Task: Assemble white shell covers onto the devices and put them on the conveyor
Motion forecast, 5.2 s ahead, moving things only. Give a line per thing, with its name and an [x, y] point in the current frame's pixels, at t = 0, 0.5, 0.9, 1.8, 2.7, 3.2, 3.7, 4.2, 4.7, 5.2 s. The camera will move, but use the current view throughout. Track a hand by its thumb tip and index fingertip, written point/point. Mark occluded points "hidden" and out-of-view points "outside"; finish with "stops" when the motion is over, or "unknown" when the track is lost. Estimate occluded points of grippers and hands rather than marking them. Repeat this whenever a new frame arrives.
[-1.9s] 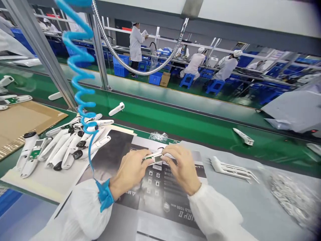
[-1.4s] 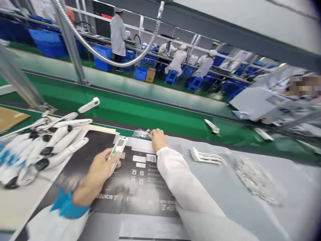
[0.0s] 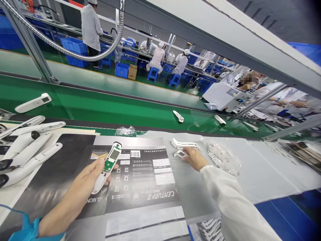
white thermometer body: [107, 167] [124, 158] [124, 159] [126, 163] [62, 105] stops
white thermometer body: [178, 116] [178, 116] [178, 116] [178, 116] [121, 125] [108, 162] [79, 160] [100, 164] [128, 153] [129, 169]
white shell cover: [182, 155] [133, 158] [129, 160] [128, 161] [57, 104] stops
white shell cover: hidden [186, 147] [186, 147] [186, 147] [186, 147] [186, 147] [186, 147] [187, 146] [171, 157] [139, 170]
left hand: [107, 159]/[114, 162] [127, 162]/[128, 154] [128, 169]/[130, 157] [126, 164]/[124, 160] [110, 136]/[113, 128] [111, 162]/[110, 167] [92, 155]/[94, 162] [104, 157]/[103, 160] [123, 157]/[124, 151] [127, 174]/[129, 167]
right hand: [184, 157]/[184, 155] [138, 156]/[139, 146] [136, 155]/[131, 152] [141, 155]/[131, 158] [135, 131]/[132, 123] [121, 157]/[121, 162] [137, 130]/[137, 129] [199, 151]/[200, 151] [185, 152]/[187, 155] [137, 172]/[135, 166]

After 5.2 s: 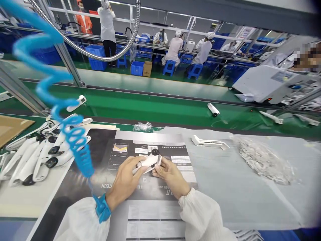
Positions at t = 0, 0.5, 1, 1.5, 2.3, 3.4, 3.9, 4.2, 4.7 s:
white thermometer body: [147, 161] [147, 161] [146, 166] [143, 158] [87, 107] stops
white thermometer body: hidden hidden hidden hidden [84, 121] [123, 146] [130, 148] [116, 145] [115, 148]
white shell cover: [156, 164] [151, 165] [148, 165] [144, 156] [87, 105] stops
left hand: [145, 166]/[147, 160] [143, 167]/[145, 162] [147, 173]/[143, 167] [145, 163]/[145, 150] [91, 117]/[89, 117] [123, 151]/[126, 158] [122, 154]/[126, 156] [118, 148]/[121, 152] [117, 149]/[120, 156]
right hand: [155, 165]/[152, 160] [152, 165]/[152, 159] [157, 148]/[149, 156] [152, 150]/[144, 151] unknown

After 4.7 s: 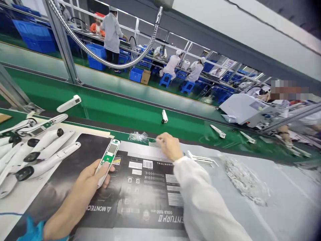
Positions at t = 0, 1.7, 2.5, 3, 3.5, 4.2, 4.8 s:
white thermometer body: [107, 161] [126, 160] [121, 174] [116, 165] [91, 111] [71, 106] [71, 106]
white thermometer body: [165, 116] [165, 116] [165, 116] [165, 116] [165, 116] [136, 148] [130, 168]
white shell cover: [202, 161] [161, 175] [122, 173] [116, 164] [91, 109] [71, 105] [71, 105]
left hand: [110, 162]/[112, 170] [125, 163]/[128, 158] unknown
right hand: [157, 139]/[157, 140] [167, 159]/[167, 151] [139, 151]/[128, 161] [134, 153]/[128, 153] [141, 164]/[140, 163] [141, 156]/[142, 146] [141, 163]/[139, 167]

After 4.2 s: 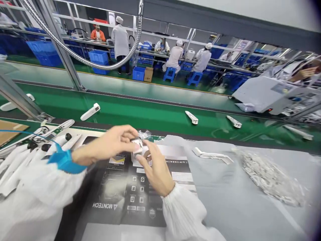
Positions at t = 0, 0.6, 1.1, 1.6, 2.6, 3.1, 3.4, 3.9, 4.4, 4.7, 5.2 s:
white thermometer body: [139, 147] [130, 169] [112, 158] [121, 161] [153, 167] [158, 172] [147, 169] [143, 168] [133, 161] [114, 113] [104, 115]
white thermometer body: [192, 118] [192, 118] [192, 118] [192, 118] [192, 118] [192, 118] [192, 118] [192, 118] [192, 118] [192, 118] [152, 107]
white shell cover: [213, 156] [213, 156] [213, 156] [213, 156] [160, 171] [161, 173] [148, 169] [144, 167] [133, 160] [114, 112] [104, 114]
left hand: [140, 144]/[138, 136] [132, 174]/[132, 176] [118, 163]/[116, 170] [120, 164]/[121, 177] [149, 173]/[151, 164] [155, 185]/[153, 170] [140, 177]/[135, 181] [145, 172]/[143, 158] [130, 159]/[131, 156] [117, 114]/[114, 112] [149, 113]/[147, 110]
right hand: [142, 155]/[143, 145] [143, 162]/[141, 166] [152, 132]/[152, 133] [229, 160]/[229, 160] [162, 169]/[156, 162] [170, 152]/[157, 161] [157, 154]/[147, 161] [149, 159]/[139, 160] [154, 154]/[151, 153] [160, 165]/[161, 157] [161, 163]/[160, 157]

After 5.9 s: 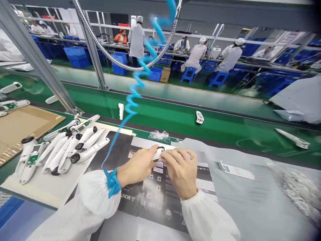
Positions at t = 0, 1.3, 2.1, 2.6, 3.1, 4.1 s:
white thermometer body: [157, 154] [119, 141] [116, 147] [133, 168] [139, 170] [150, 174]
white shell cover: [237, 171] [237, 171] [237, 171] [231, 170] [232, 168] [156, 172]
left hand: [158, 165]/[162, 151] [144, 157]/[147, 150] [139, 151]/[138, 151] [145, 164]/[144, 167] [145, 163]/[150, 167] [157, 183]/[152, 175]
right hand: [165, 155]/[161, 157] [144, 144]/[143, 146] [159, 135]/[158, 135] [237, 174]/[232, 168] [220, 161]/[225, 153] [168, 151]/[160, 163]

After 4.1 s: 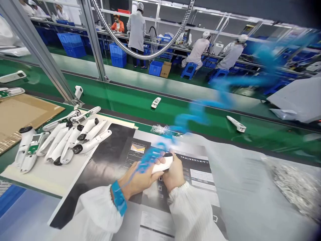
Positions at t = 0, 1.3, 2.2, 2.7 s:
white thermometer body: [161, 164] [115, 91] stops
white thermometer body: [156, 102] [147, 98] [157, 144] [145, 143]
white shell cover: [163, 163] [115, 91] stops
left hand: [160, 174]/[154, 167] [150, 100]/[146, 101] [157, 149]/[158, 147] [152, 141]/[149, 141]
right hand: [173, 144]/[165, 155] [160, 153]/[161, 152] [165, 148]/[161, 153] [169, 129]/[170, 127]

